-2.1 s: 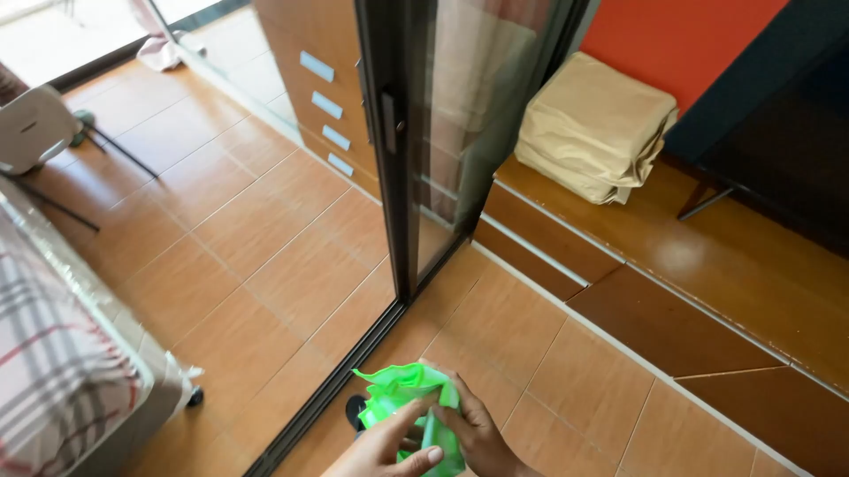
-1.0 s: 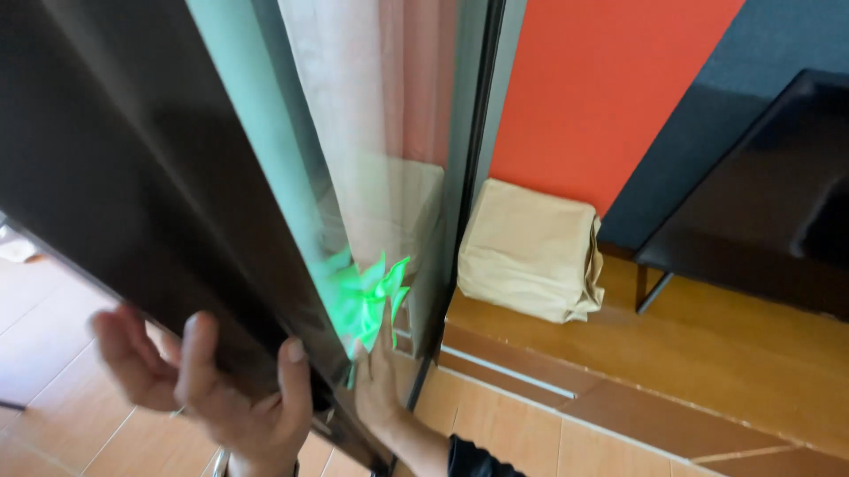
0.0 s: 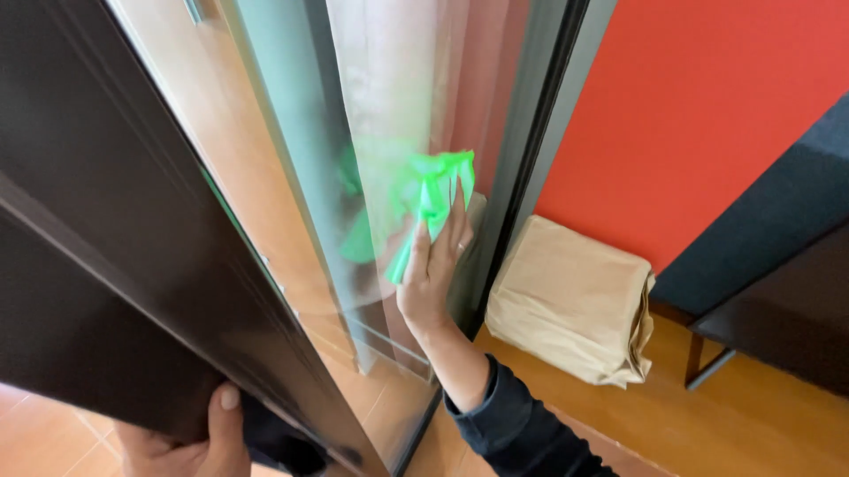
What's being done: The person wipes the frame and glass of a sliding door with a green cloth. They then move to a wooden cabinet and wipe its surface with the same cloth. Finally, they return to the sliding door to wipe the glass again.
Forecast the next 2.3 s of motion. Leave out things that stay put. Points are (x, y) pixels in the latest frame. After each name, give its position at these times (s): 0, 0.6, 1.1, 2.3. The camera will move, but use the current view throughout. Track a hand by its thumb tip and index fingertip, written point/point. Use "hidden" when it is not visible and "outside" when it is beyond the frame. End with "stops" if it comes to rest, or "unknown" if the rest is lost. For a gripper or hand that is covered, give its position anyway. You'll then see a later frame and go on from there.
green cleaning cloth: (432, 199) (361, 392) (314, 316) (404, 354)
left hand: (225, 389)/(158, 370) (237, 387)/(177, 365) (236, 375)/(218, 355) (242, 380)/(231, 406)
right hand: (424, 238)/(444, 192) (345, 439)/(353, 402) (318, 376)/(336, 324) (409, 359)/(419, 344)

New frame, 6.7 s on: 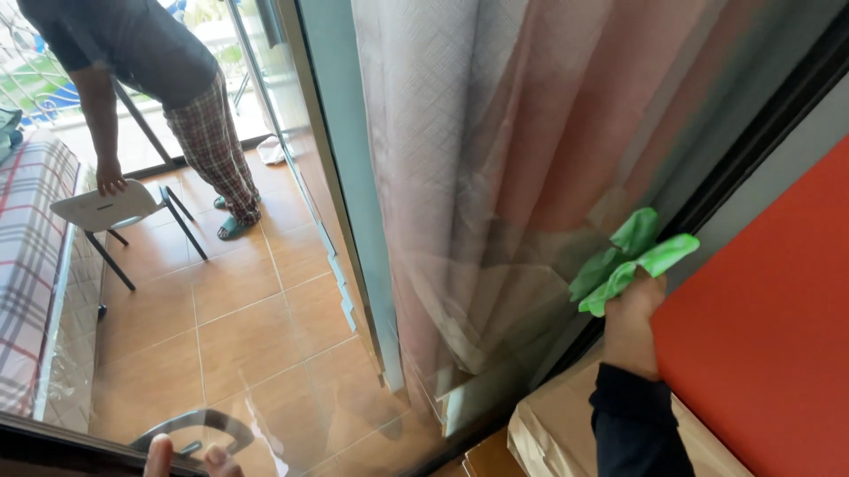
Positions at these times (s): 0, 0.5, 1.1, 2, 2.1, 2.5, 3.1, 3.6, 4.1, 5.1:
green cleaning cloth: (639, 269) (386, 376) (591, 251) (359, 343) (238, 430) (399, 351) (628, 228) (321, 416) (612, 270) (641, 230)
right hand: (635, 266)/(646, 252) (393, 409)/(386, 395) (538, 294)/(574, 268) (342, 391)/(351, 361) outside/(239, 445) (412, 378)/(405, 361) (595, 258)/(627, 246) (371, 427)/(340, 422) (593, 280)/(614, 273) (624, 260)/(643, 242)

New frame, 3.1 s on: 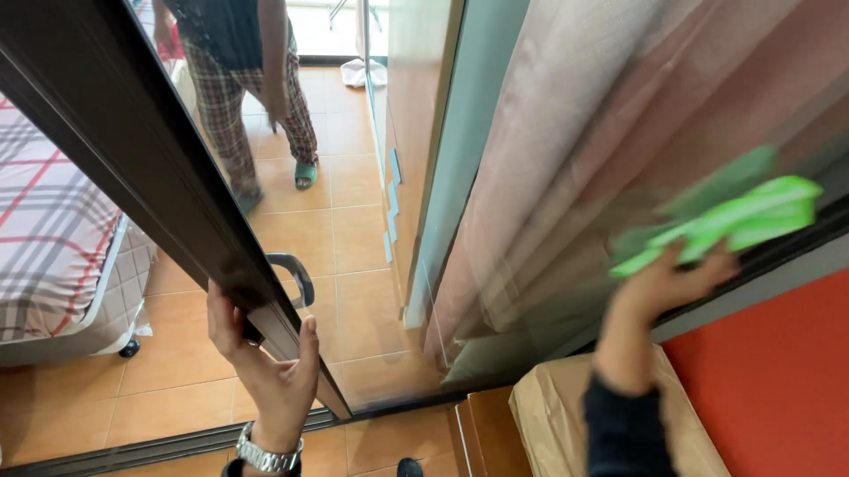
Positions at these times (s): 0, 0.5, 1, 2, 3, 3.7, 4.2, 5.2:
green cleaning cloth: (730, 223) (397, 295) (695, 260) (739, 231) (424, 293) (712, 262) (460, 286) (402, 278)
left hand: (303, 318)/(221, 298) (297, 305)/(216, 287) (295, 303)/(216, 285) (296, 302)/(220, 287) (292, 306)/(219, 295) (299, 305)/(224, 291) (299, 305)/(223, 294) (271, 327)/(231, 261)
right hand: (682, 244)/(722, 240) (434, 320)/(413, 303) (670, 265)/(695, 263) (708, 256)/(738, 242) (449, 315)/(435, 300) (693, 277)/(715, 269) (449, 312)/(448, 297) (382, 298)/(401, 288)

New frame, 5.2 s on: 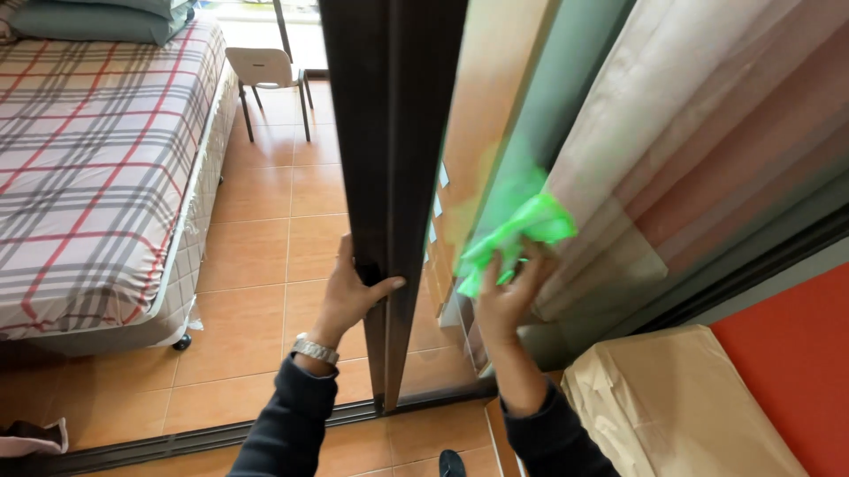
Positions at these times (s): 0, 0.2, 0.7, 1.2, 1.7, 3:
green cleaning cloth: (515, 238) (438, 269) (406, 174) (421, 273) (412, 310) (365, 223)
left hand: (405, 280)/(366, 227) (405, 278)/(365, 226) (362, 251)/(367, 233) (369, 253)/(367, 235) stops
right hand: (495, 257)/(515, 246) (424, 285)/(429, 273) (384, 222)/(390, 201) (408, 283)/(421, 282) (402, 311)/(430, 293) (365, 260)/(351, 236)

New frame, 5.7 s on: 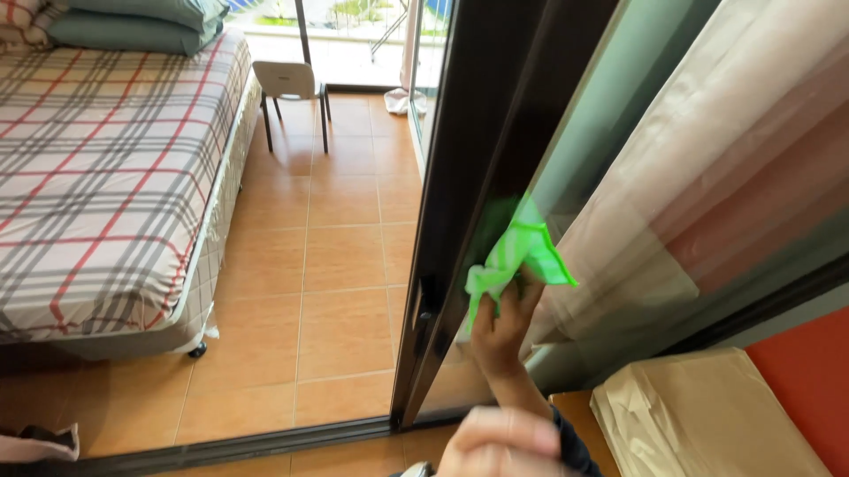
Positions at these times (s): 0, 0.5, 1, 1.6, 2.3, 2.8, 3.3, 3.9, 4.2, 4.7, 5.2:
green cleaning cloth: (517, 262) (731, 233) (599, 261) outside (726, 225) outside outside (679, 264) (582, 265) outside (550, 224)
right hand: (499, 285)/(503, 267) (686, 266)/(720, 239) (597, 282)/(605, 257) outside (705, 246)/(701, 234) outside outside (661, 289)/(688, 263) (571, 295)/(555, 286) outside (572, 244)/(569, 223)

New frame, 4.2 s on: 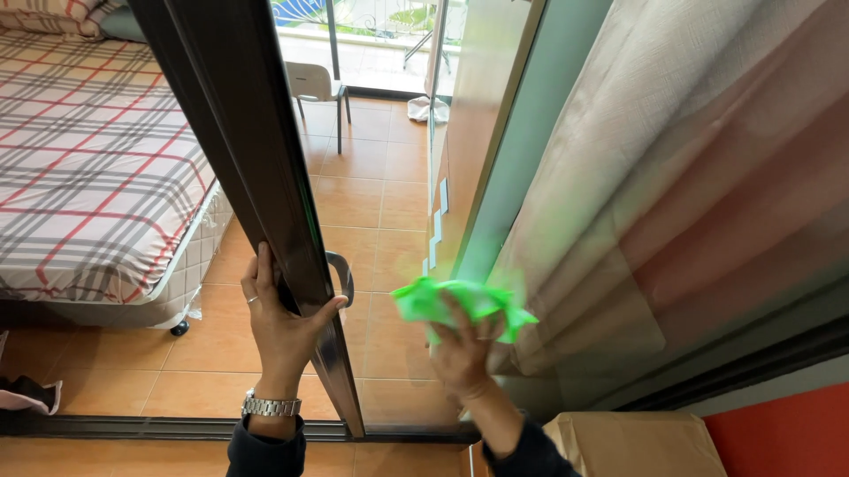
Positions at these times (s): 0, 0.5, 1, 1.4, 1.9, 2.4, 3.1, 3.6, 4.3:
green cleaning cloth: (462, 305) (807, 314) (405, 255) (595, 232) (783, 317) (382, 297) (677, 308) (399, 297) (279, 279)
left hand: (346, 301)/(260, 246) (344, 302)/(259, 247) (338, 300)/(262, 250) (345, 302)/(256, 247) (346, 301)/(258, 246) (344, 303)/(259, 250) (347, 305)/(257, 248) (302, 290)/(258, 231) (293, 285)/(292, 257)
right hand: (440, 336)/(428, 323) outside (423, 280)/(432, 256) (547, 267)/(553, 247) (759, 308)/(810, 303) (371, 322)/(352, 317) (636, 315)/(688, 295) (380, 330)/(384, 290) (260, 297)/(238, 262)

